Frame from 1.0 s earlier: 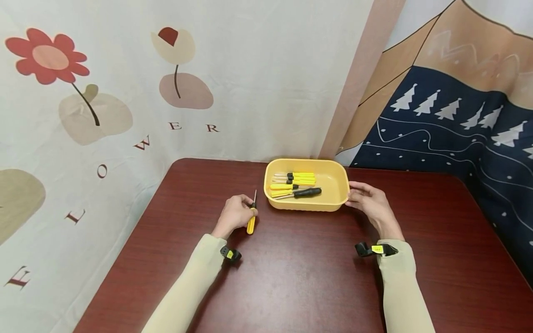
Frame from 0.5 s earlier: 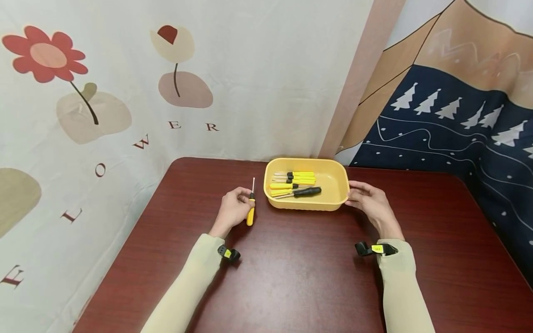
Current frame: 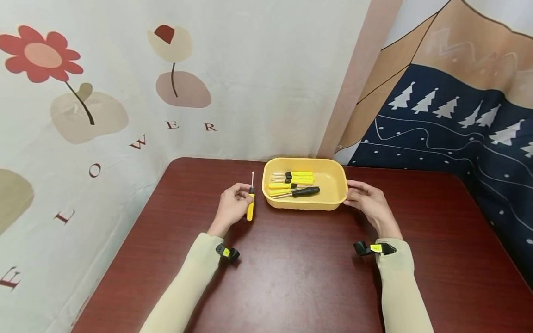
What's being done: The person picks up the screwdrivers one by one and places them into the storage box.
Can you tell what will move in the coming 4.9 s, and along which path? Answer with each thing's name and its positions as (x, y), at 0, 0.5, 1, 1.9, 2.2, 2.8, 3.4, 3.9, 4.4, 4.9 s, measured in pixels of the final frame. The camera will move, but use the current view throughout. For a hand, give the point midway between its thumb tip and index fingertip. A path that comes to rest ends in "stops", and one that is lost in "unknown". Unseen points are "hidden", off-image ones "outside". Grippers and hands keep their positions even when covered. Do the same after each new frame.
yellow-handled screwdriver with black collar: (252, 199) (252, 192) (254, 185) (272, 180) (279, 177) (297, 178) (306, 183) (312, 189) (317, 192) (319, 197)
left hand: (244, 193) (245, 186) (249, 180) (266, 176) (272, 176) (289, 178) (300, 182) (306, 186) (309, 193) (310, 196)

